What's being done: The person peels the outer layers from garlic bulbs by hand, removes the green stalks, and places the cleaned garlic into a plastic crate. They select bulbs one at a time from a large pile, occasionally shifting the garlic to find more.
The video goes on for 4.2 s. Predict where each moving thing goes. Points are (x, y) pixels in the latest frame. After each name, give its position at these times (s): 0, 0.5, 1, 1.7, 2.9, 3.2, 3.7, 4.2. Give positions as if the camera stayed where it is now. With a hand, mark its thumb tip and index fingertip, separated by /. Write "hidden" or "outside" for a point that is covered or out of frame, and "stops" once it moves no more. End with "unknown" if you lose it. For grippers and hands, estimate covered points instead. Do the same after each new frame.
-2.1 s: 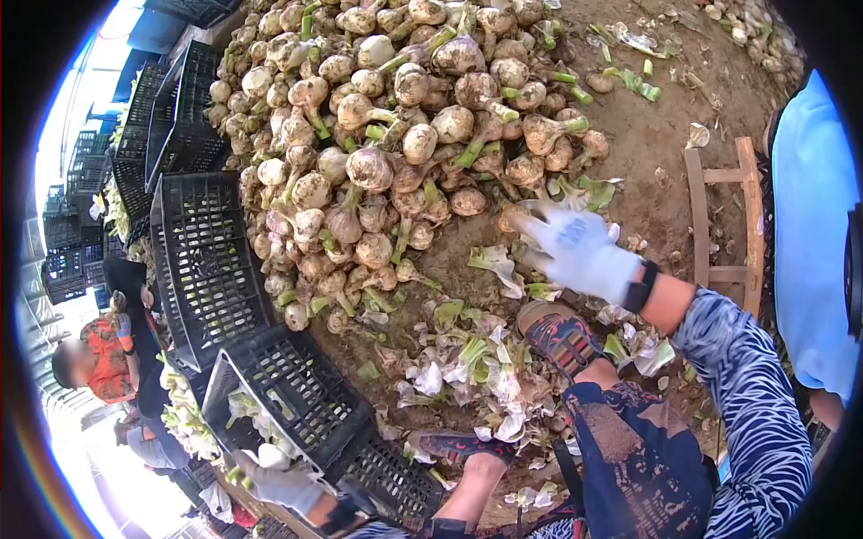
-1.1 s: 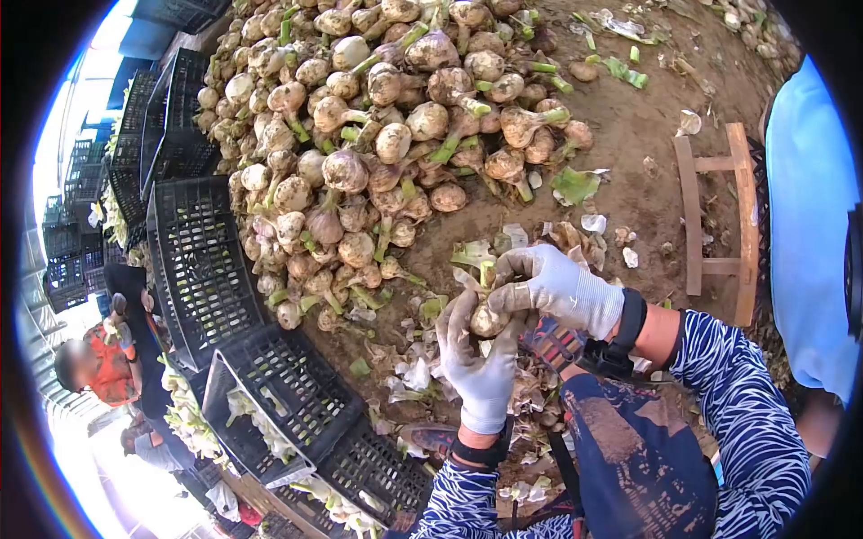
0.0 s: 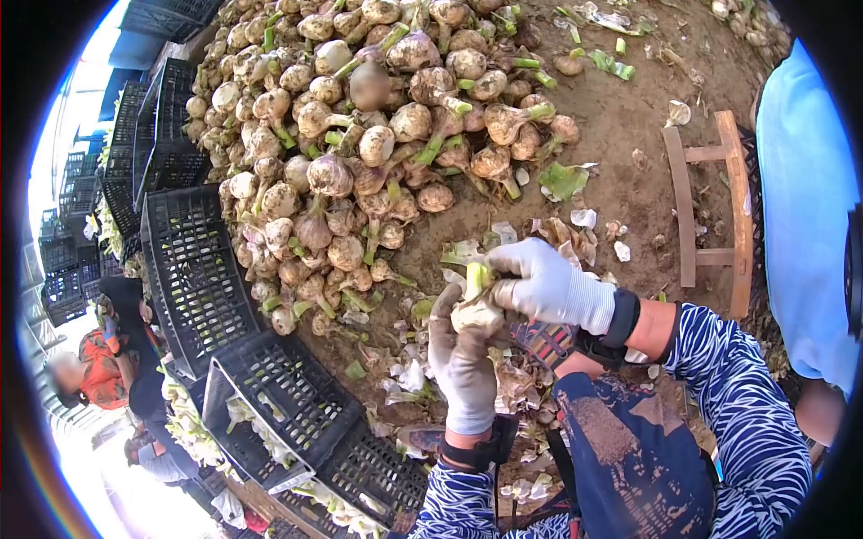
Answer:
small garlic bulb with green stalk: (476, 317) (457, 316) (490, 343) (488, 346) (469, 306) (459, 309) (452, 299) (443, 295)
left hand: (474, 320)/(464, 287) (434, 314)/(439, 293) (453, 318)/(492, 309) (469, 324)/(463, 304) (441, 308)/(466, 281) (429, 308)/(442, 289) (431, 304)/(430, 288) (428, 296)/(421, 269)
right hand: (487, 295)/(479, 283) (489, 322)/(471, 308) (516, 254)/(505, 233) (487, 318)/(485, 313) (484, 326)/(483, 310) (520, 243)/(521, 235) (470, 303)/(470, 287) (451, 309)/(465, 281)

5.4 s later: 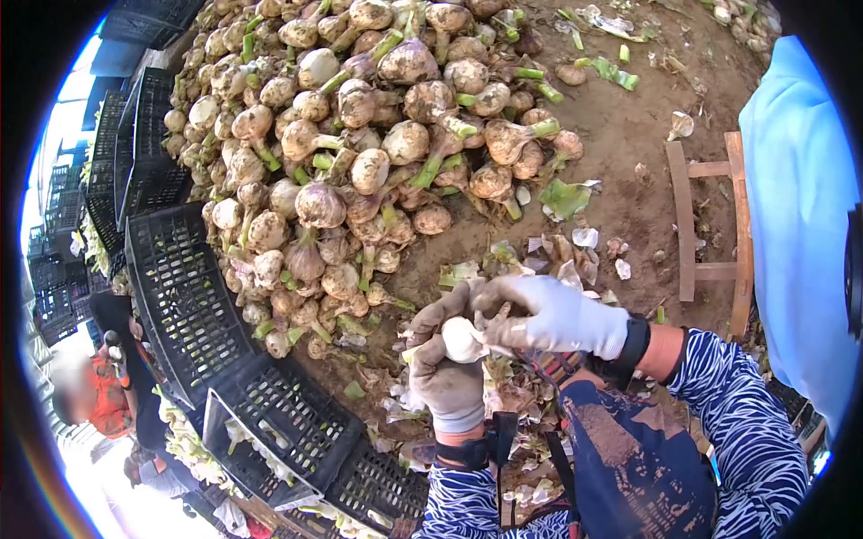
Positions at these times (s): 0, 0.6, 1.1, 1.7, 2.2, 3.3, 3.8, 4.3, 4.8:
small garlic bulb with green stalk: (462, 340) (453, 344) (516, 355) (520, 384) (513, 379) (495, 414) (485, 396) (487, 401) (446, 390)
garlic bulb with long green stalk: (506, 140) (506, 140) (523, 277) (498, 346) (497, 339) (482, 371) (467, 332) (479, 358) (420, 355)
left hand: (440, 345)/(438, 307) (409, 325)/(410, 287) (510, 329)/(493, 299) (514, 357)/(485, 330) (513, 350)/(486, 322) (461, 394)/(482, 340) (455, 379)/(448, 343) (443, 370)/(470, 343) (405, 370)/(423, 355)
right hand: (490, 332)/(485, 308) (543, 210)/(531, 181) (521, 287)/(512, 237) (502, 345)/(502, 328) (530, 325)/(501, 299) (542, 251)/(528, 222) (495, 347)/(491, 330) (519, 308)/(516, 296) (509, 353)/(479, 317)

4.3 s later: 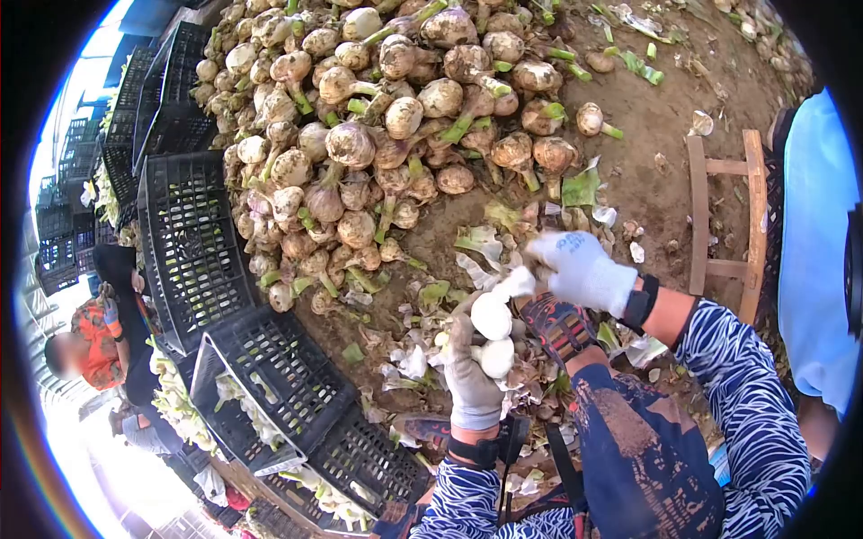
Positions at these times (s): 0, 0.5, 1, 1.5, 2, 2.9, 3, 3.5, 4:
small garlic bulb with green stalk: (496, 358) (452, 346) (446, 351) (393, 367) hidden hidden hidden hidden hidden
garlic bulb with long green stalk: (491, 315) (425, 310) (420, 316) (364, 334) hidden hidden hidden hidden hidden
left hand: (454, 318)/(484, 297) (412, 322)/(433, 307) (396, 325)/(430, 303) (338, 346)/(367, 323) (237, 371)/(217, 367) (440, 306)/(459, 276) (466, 309)/(457, 276) (475, 308)/(469, 275) (435, 286)/(484, 278)
right hand: (535, 270)/(533, 259) (524, 308)/(497, 268) (449, 308)/(445, 289) (462, 294)/(457, 289) (490, 304)/(485, 295) (470, 292)/(474, 270) (480, 284)/(476, 270) (505, 278)/(488, 280) (513, 274)/(500, 259)

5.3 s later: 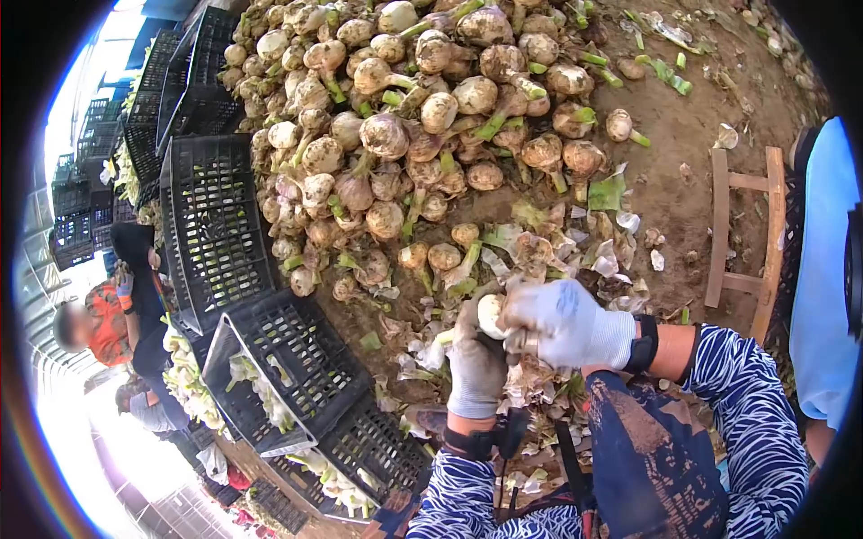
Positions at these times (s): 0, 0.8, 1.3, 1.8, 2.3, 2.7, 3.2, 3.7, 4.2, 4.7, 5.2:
garlic bulb with pale green stalk: (495, 315) (471, 342) (494, 334) (530, 349) (518, 340) (497, 345) (515, 335) (506, 342) (519, 342) (483, 372) (505, 352)
large purple-streaked garlic bulb: (583, 158) (583, 158) (585, 151) (527, 300) (522, 308) (508, 313) (514, 305) (519, 316) (490, 284) (468, 324) (481, 301)
left hand: (461, 301)/(492, 284) (446, 320)/(471, 300) (469, 303)/(480, 285) (540, 315)/(511, 273) (554, 318)/(508, 280) (531, 315)/(498, 280) (541, 315)/(490, 276) (546, 324)/(506, 288) (483, 303)/(497, 274) (438, 344)/(474, 304) (467, 324)/(486, 298)
right hand: (516, 331)/(513, 312) (549, 246)/(549, 242) (584, 175)/(584, 137) (539, 292)/(539, 278) (515, 306)/(529, 279) (541, 291)/(524, 282) (518, 296)/(514, 279) (533, 288)/(524, 286) (523, 304)/(510, 302) (593, 220)/(584, 189) (524, 302)/(524, 267)

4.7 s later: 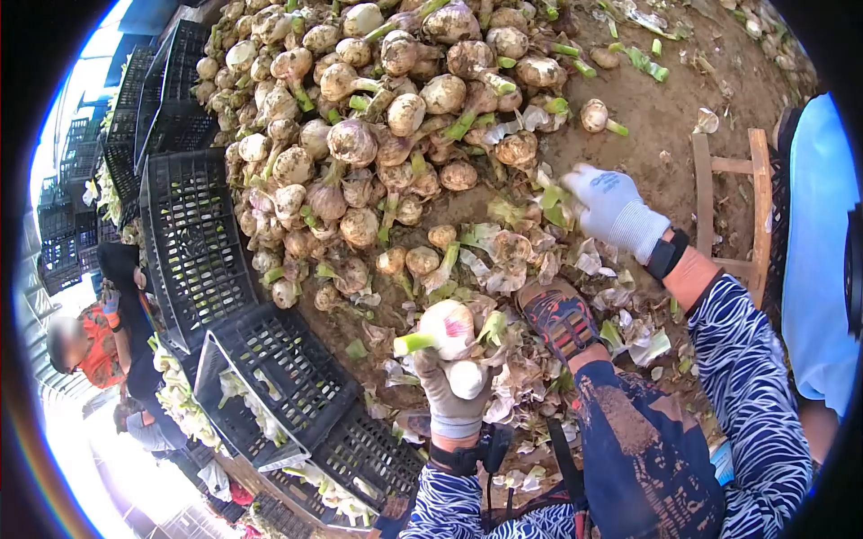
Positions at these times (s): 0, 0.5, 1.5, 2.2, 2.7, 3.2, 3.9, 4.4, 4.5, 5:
garlic bulb with pale green stalk: (465, 377) (487, 355) (487, 361) (493, 357) (497, 357) (501, 356) (504, 359) (486, 380) (487, 378) (504, 382)
large purple-streaked garlic bulb: (446, 329) (460, 305) (463, 308) (481, 303) (482, 303) (485, 305) (492, 311) (506, 335) (501, 327) (526, 345)
left hand: (416, 352)/(452, 308) (446, 329)/(465, 301) (431, 336)/(471, 293) (481, 331)/(471, 305) (492, 327)/(472, 290) (504, 322)/(473, 283) (510, 326)/(476, 285) (501, 360)/(495, 299) (499, 346)/(480, 293) (502, 354)/(499, 316)
right hand: (571, 214)/(561, 183) (503, 303)/(501, 267) (529, 295)/(517, 269) (495, 323)/(492, 270) (506, 298)/(498, 272) (521, 286)/(517, 271) (527, 303)/(520, 282) (527, 312)/(525, 299) (530, 317)/(522, 299) (552, 250)/(553, 233)

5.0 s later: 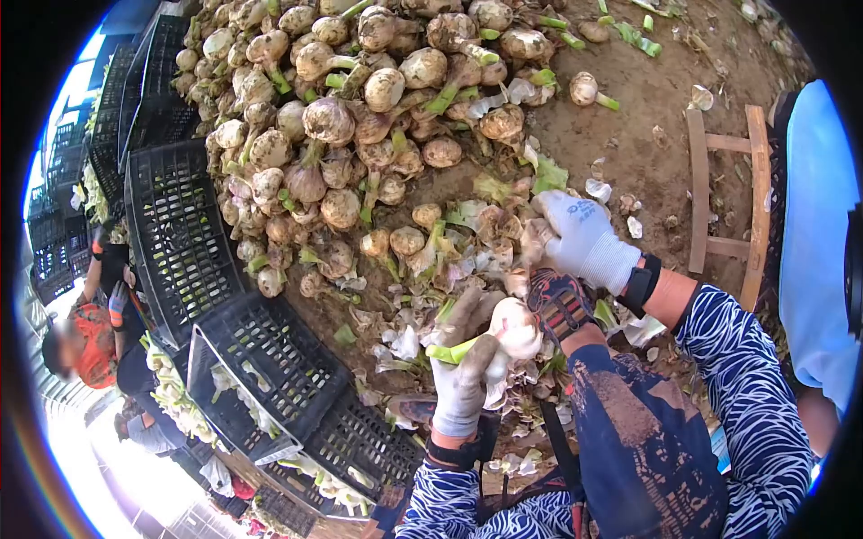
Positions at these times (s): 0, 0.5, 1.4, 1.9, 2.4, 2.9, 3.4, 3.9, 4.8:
garlic bulb with pale green stalk: (494, 367) (460, 353) (491, 357) (483, 339) (466, 334) (475, 353) (500, 384) (479, 379) (485, 335)
large purple-streaked garlic bulb: (515, 327) (473, 311) (494, 314) (467, 294) (457, 275) (461, 293) (520, 325) (491, 325) (469, 278)
left hand: (490, 337)/(487, 297) (430, 331)/(443, 299) (514, 329)/(492, 286) (420, 312)/(449, 267) (418, 300)/(456, 266) (442, 319)/(457, 281) (502, 352)/(526, 304) (482, 341)/(496, 333) (484, 296)/(486, 286)
right hand: (542, 227)/(542, 209) (497, 303)/(476, 254) (503, 274)/(488, 274) (499, 270)/(483, 263) (501, 270)/(493, 266) (517, 274)/(499, 277) (480, 234)/(471, 217) (529, 314)/(500, 295) (519, 307)/(487, 238)

